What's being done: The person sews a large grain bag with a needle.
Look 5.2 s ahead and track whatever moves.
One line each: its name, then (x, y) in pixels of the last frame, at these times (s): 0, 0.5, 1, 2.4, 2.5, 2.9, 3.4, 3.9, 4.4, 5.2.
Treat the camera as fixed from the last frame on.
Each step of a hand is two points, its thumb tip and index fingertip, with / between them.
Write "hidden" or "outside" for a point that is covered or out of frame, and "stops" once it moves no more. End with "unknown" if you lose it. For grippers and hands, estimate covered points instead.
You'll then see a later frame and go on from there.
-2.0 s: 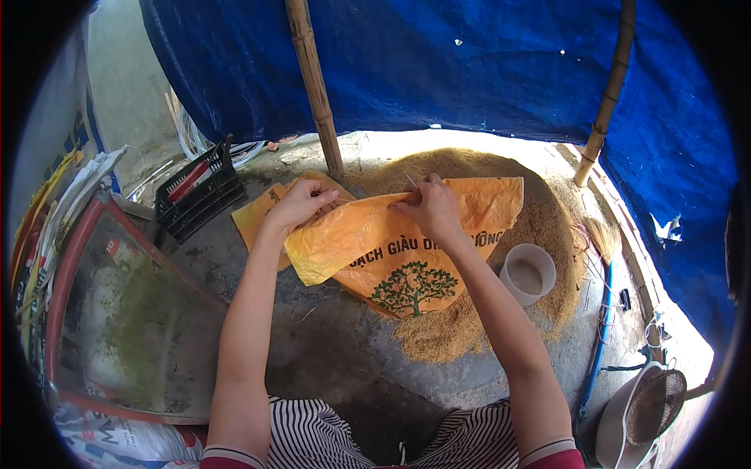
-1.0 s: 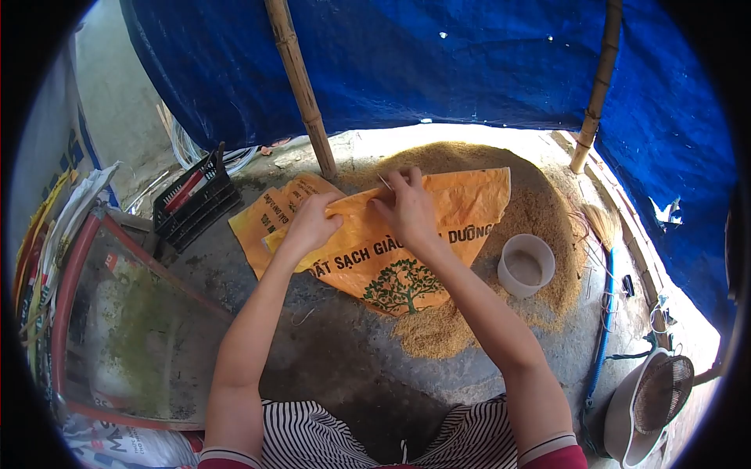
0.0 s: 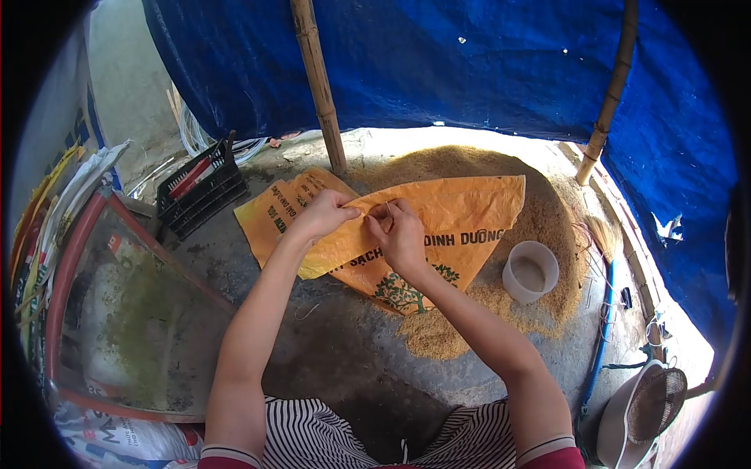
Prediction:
large needle with wooden handle: (393, 220) (403, 217) (396, 223) (395, 233) (394, 233) (393, 226) (390, 247) (395, 226) (393, 241) (515, 179)
left hand: (358, 212)/(358, 212) (358, 206)/(358, 208) (362, 206)/(361, 206) (365, 209)/(360, 207) (365, 209)/(360, 207) (365, 209)/(361, 207) (363, 204)/(356, 200) (365, 207)/(360, 205) (365, 205)/(358, 200) (375, 221)/(363, 195)
right hand: (371, 220)/(378, 215) (379, 220)/(383, 217) (372, 222)/(377, 218) (373, 226)/(374, 225) (372, 225)/(374, 225) (372, 218)/(380, 219) (369, 228)/(373, 235) (371, 216)/(379, 216) (371, 218)/(371, 222) (497, 186)/(503, 179)

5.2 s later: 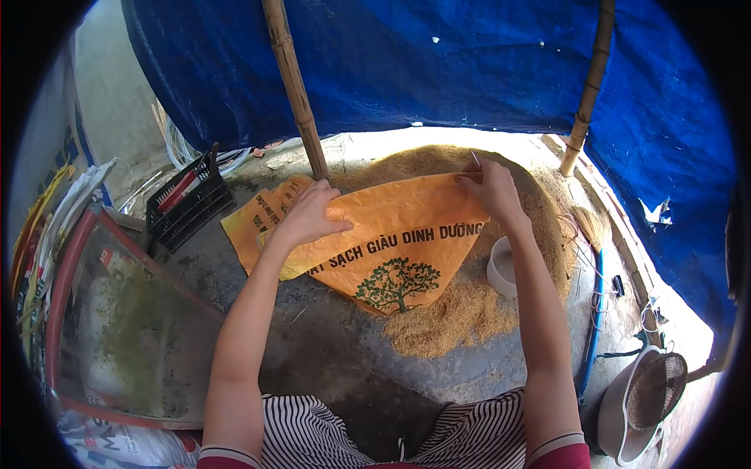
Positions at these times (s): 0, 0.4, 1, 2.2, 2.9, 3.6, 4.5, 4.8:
orange grain bag with tree print: (391, 244) (396, 243) (384, 230) (327, 223) (311, 256) (333, 250) (310, 247) (307, 241)
large needle with wooden handle: (483, 174) (496, 177) (516, 150) (500, 141) (430, 206) (436, 233) (396, 252) (399, 248)
left hand: (346, 223)/(334, 199) (321, 220)/(313, 209) (283, 189)/(277, 177) (241, 178)/(239, 167) (256, 220)/(253, 170) (343, 204)/(344, 180) (294, 202)/(289, 187) (286, 191)/(280, 177)
right hand: (465, 181)/(471, 175) (476, 181)/(482, 178) (484, 149)/(486, 152) (459, 126)/(456, 125) (394, 220)/(404, 165) (406, 238)/(408, 207) (375, 256)/(380, 254) (379, 254)/(384, 250)

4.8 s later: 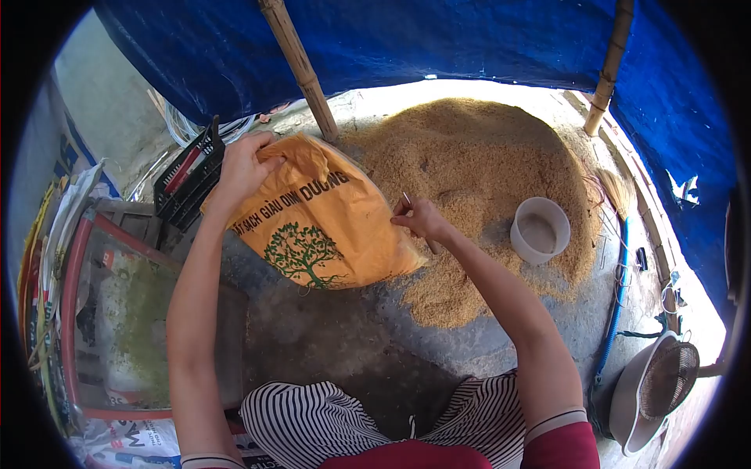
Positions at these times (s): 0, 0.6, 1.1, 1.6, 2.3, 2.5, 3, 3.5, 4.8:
orange grain bag with tree print: (311, 213) (322, 222) (321, 214) (310, 227) (267, 216) (264, 214) (314, 252) (306, 247) (320, 232)
large needle with wooden handle: (415, 215) (420, 247) (428, 250) (391, 179) (428, 119) (435, 97) (472, 154) (378, 151) (295, 185)
left hand: (280, 162)/(273, 148) (323, 171)/(331, 156) (297, 159)/(298, 146) (313, 180)/(315, 134) (170, 182)/(170, 171) (161, 191)/(160, 177) (205, 243)/(207, 235) (207, 220)/(208, 209) (253, 218)/(258, 200)
right hand: (393, 222)/(399, 217) (403, 253)/(407, 246) (407, 243)/(409, 236) (357, 168)/(361, 164) (383, 104)/(395, 118) (391, 76)/(402, 91) (435, 145)/(441, 130) (347, 170)/(349, 140) (270, 196)/(266, 151)

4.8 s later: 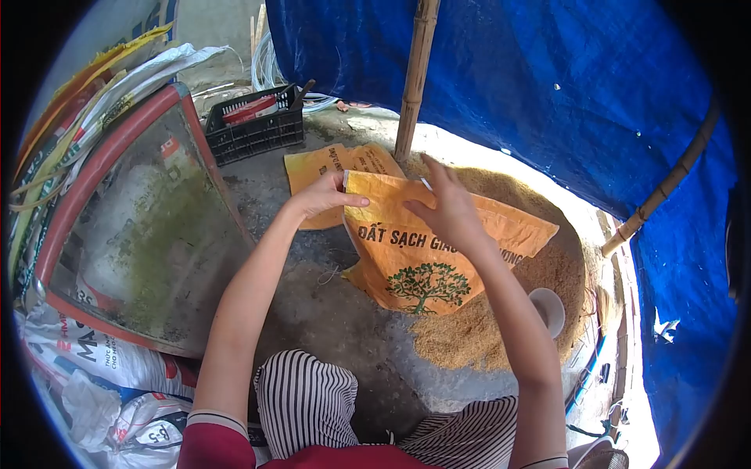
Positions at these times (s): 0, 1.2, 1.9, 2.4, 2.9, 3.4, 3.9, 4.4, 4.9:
orange grain bag with tree print: (428, 246) (442, 240) (439, 239) (436, 242) (445, 245) (449, 240) (443, 247) stops
large needle with wooden handle: (439, 202) (372, 256) (379, 227) (378, 230) (394, 233) (401, 237) (383, 237) (381, 239) (368, 233)
left hand: (365, 202)/(371, 188) (367, 181)/(367, 176) (362, 181)/(366, 180) (343, 154)/(364, 163) (373, 178)/(390, 185) (377, 160)/(382, 167) (355, 173)/(364, 175) (362, 196)/(366, 189) (356, 192)/(363, 183)
right hand: (412, 197)/(427, 160) (368, 217)/(360, 227) (371, 220)/(368, 204) (371, 223)/(367, 209) (385, 230)/(373, 221) (390, 237)/(379, 227) (373, 234)/(363, 229) (371, 235)/(359, 232) (361, 222)/(350, 220)

